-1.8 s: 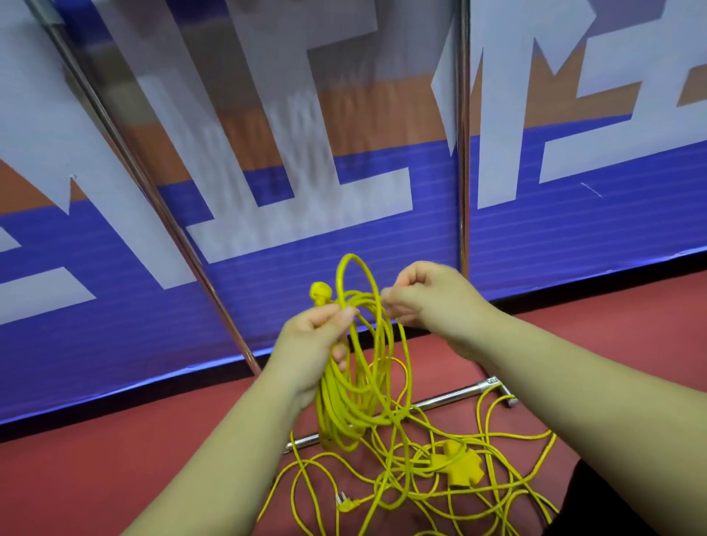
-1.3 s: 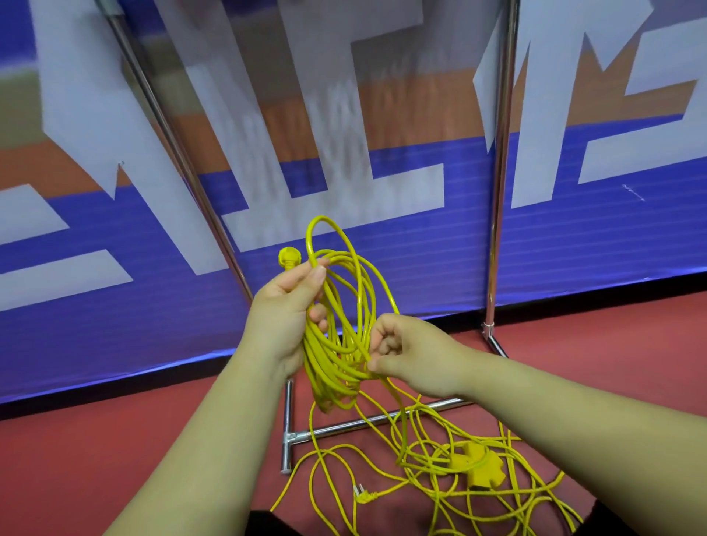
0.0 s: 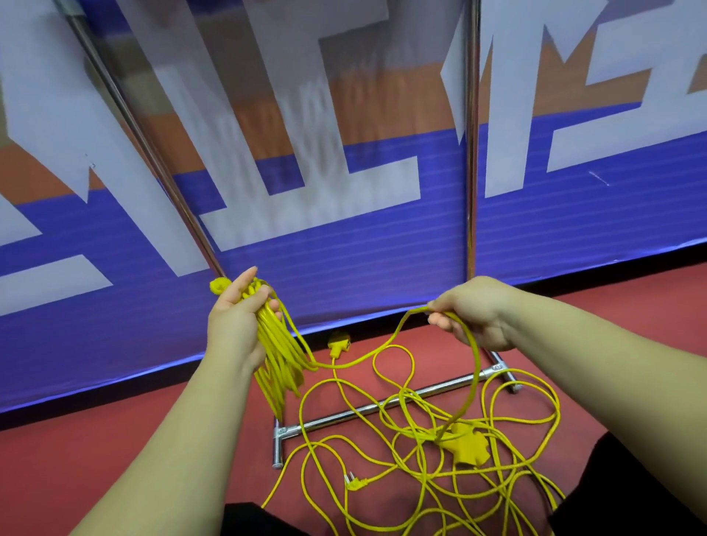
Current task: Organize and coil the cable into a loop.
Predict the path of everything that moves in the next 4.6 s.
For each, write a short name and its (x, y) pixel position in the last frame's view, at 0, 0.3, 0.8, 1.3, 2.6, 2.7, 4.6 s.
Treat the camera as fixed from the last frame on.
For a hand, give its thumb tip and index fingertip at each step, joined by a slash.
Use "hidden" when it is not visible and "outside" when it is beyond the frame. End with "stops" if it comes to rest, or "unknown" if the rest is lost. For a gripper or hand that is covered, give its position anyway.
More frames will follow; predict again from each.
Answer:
yellow extension cord with socket block: (278, 348) (313, 358) (353, 367) (376, 372) (248, 343) (246, 352) (246, 360)
left hand: (270, 292)/(258, 269) (313, 298)/(311, 266) (361, 313)/(362, 273) (398, 336)/(378, 282) (231, 286)/(222, 256) (247, 299)/(251, 273) (235, 296)/(235, 287)
right hand: (431, 307)/(426, 315) (422, 305)/(413, 302) (397, 285)/(390, 279) (387, 286)/(395, 278) (372, 328)/(371, 329) (369, 313)/(369, 313) (430, 269)/(426, 276)

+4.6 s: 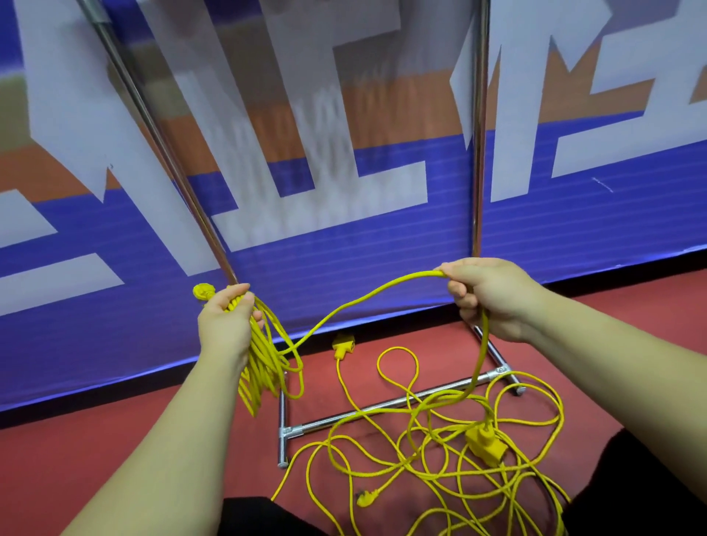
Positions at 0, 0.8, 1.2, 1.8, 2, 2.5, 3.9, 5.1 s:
yellow extension cord with socket block: (261, 356) (315, 346) (336, 371) (374, 376) (383, 375) (402, 370) (309, 331) (278, 323)
left hand: (248, 294)/(248, 285) (321, 285)/(325, 269) (366, 320)/(371, 295) (399, 342)/(387, 282) (407, 337)/(390, 281) (423, 330)/(399, 280) (278, 277)/(280, 263) (251, 264)/(243, 249)

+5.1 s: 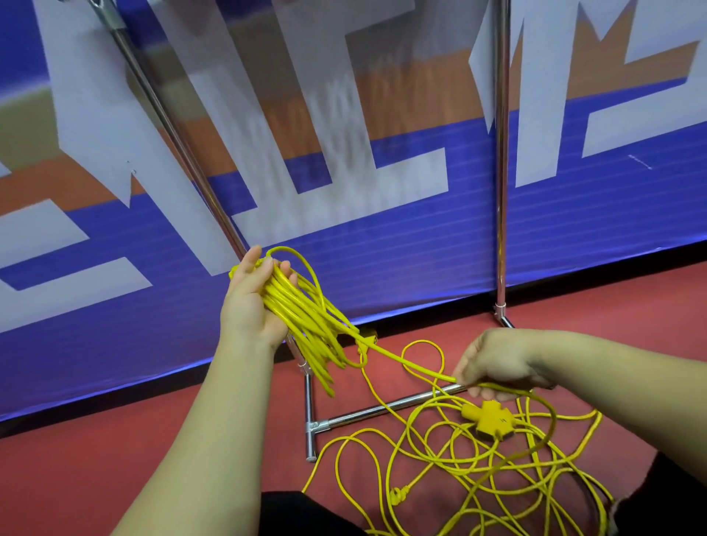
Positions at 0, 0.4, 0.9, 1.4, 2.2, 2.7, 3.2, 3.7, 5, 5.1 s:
yellow extension cord with socket block: (303, 320) (339, 351) (392, 367) (319, 318) (377, 369) (406, 383) (388, 354) (362, 338) (313, 345) (317, 354)
left hand: (273, 262)/(265, 247) (360, 304)/(363, 289) (422, 308)/(424, 295) (291, 253)/(289, 247) (393, 312)/(391, 294) (448, 339)/(443, 327) (400, 305)/(397, 301) (361, 286)/(328, 245) (309, 285)/(305, 267) (334, 297)/(334, 281)
right hand: (454, 381)/(450, 384) (443, 326)/(436, 326) (440, 291)/(435, 291) (459, 316)/(457, 319) (449, 284)/(447, 294) (445, 266)/(453, 271) (422, 323)/(433, 318) (387, 357)/(397, 341) (435, 314)/(438, 319) (436, 302)/(438, 306)

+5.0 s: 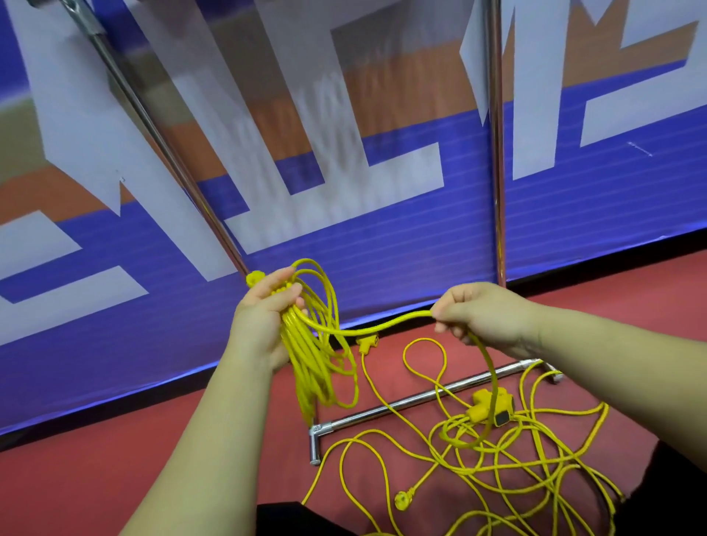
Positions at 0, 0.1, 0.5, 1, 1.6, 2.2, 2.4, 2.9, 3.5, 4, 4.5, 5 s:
yellow extension cord with socket block: (307, 351) (312, 361) (369, 388) (338, 338) (319, 354) (397, 374) (407, 370) (367, 353) (363, 405) (373, 452) (385, 454) (376, 416)
left hand: (302, 289)/(297, 272) (327, 301)/(327, 284) (404, 320)/(404, 305) (337, 269)/(335, 261) (319, 291)/(318, 281) (420, 323)/(419, 303) (431, 320)/(426, 299) (374, 296)/(371, 280) (378, 347)/(377, 336) (394, 396)/(397, 385) (407, 397)/(409, 386) (389, 365)/(389, 354)
right hand: (432, 315)/(435, 320) (432, 303)/(434, 307) (410, 290)/(413, 290) (430, 304)/(430, 300) (439, 250)/(439, 249) (424, 256)/(429, 248) (433, 250)/(431, 242) (476, 271)/(474, 260) (461, 354)/(450, 343) (529, 509)/(548, 463) (505, 510)/(515, 453) (458, 398)/(459, 385)

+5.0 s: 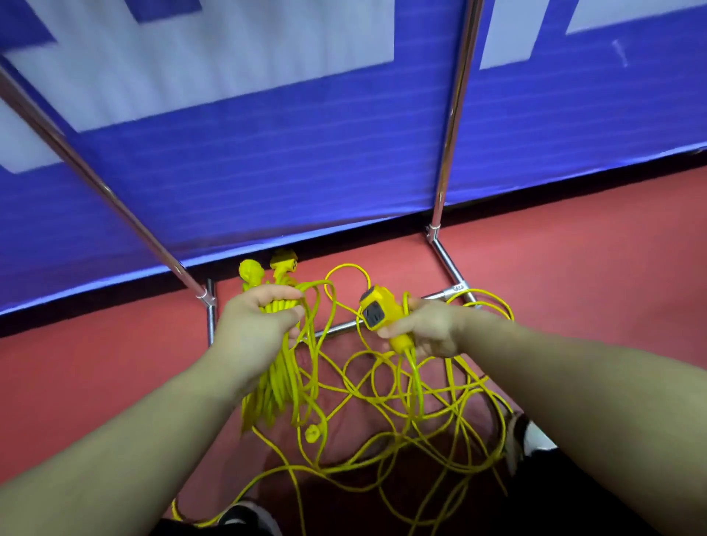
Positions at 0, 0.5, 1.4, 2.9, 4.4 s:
yellow extension cord with socket block: (282, 370) (267, 338) (311, 361) (210, 335) (253, 304)
left hand: (301, 309)/(303, 296) (262, 200)/(260, 177) (363, 256)/(363, 252) (243, 216)/(254, 206) (209, 185)/(141, 160)
right hand: (383, 342)/(385, 328) (381, 234)/(373, 199) (433, 72)/(391, 86) (347, 197)/(342, 187) (361, 325)/(313, 315)

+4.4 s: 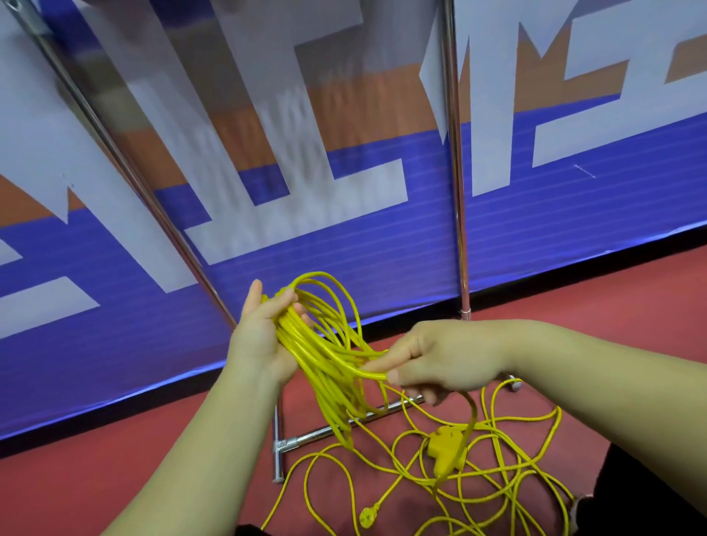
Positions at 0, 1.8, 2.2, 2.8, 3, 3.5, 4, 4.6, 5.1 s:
yellow extension cord with socket block: (320, 362) (263, 332) (261, 349) (297, 367) (319, 380) (359, 381) (373, 378) (361, 373) (361, 349)
left hand: (297, 293)/(258, 281) (237, 253)/(246, 246) unknown
right hand: (387, 372)/(357, 368) (443, 385)/(451, 375) (452, 345)/(448, 348) (447, 329)/(442, 331) (448, 301)/(446, 300) (411, 288)/(416, 290) (402, 283)/(403, 286) (412, 327)/(422, 265) (397, 360)/(361, 259)

